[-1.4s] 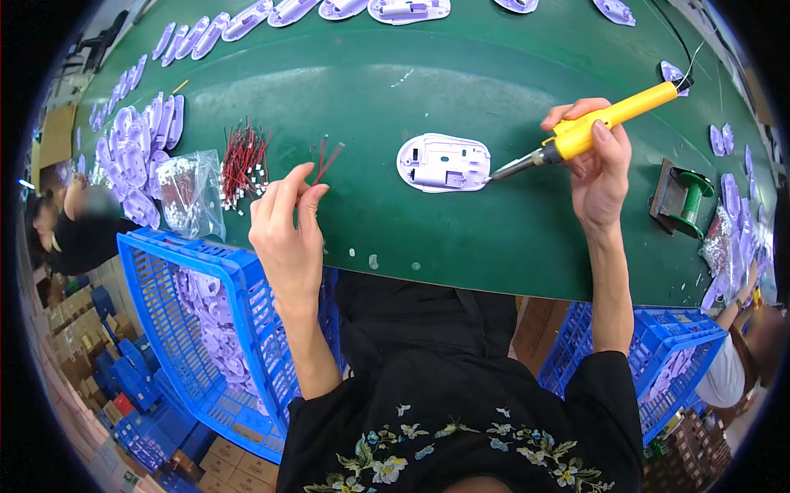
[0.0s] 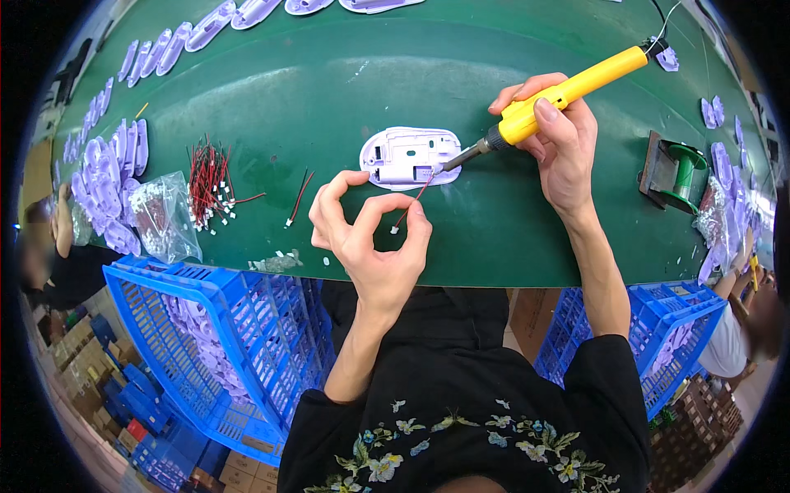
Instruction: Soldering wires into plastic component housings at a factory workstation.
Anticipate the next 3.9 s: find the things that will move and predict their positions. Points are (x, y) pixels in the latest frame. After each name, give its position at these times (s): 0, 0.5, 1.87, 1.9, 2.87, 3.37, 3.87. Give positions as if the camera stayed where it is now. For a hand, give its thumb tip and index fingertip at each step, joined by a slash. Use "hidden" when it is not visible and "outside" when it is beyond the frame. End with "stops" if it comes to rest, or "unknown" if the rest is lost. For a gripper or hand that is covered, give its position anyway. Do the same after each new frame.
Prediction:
yellow soldering iron: (552, 102) (560, 102) (526, 118) stops
lavender plastic housing: (410, 158) (409, 157) (443, 193) stops
red and black wire with white connector: (415, 201) (413, 199) (405, 212) stops
left hand: (411, 209)/(405, 207) (412, 209)/(406, 204) (402, 218)/(393, 218) stops
right hand: (535, 100)/(521, 92) (551, 96)/(533, 88) (529, 106)/(505, 97) (526, 108)/(502, 99) unknown

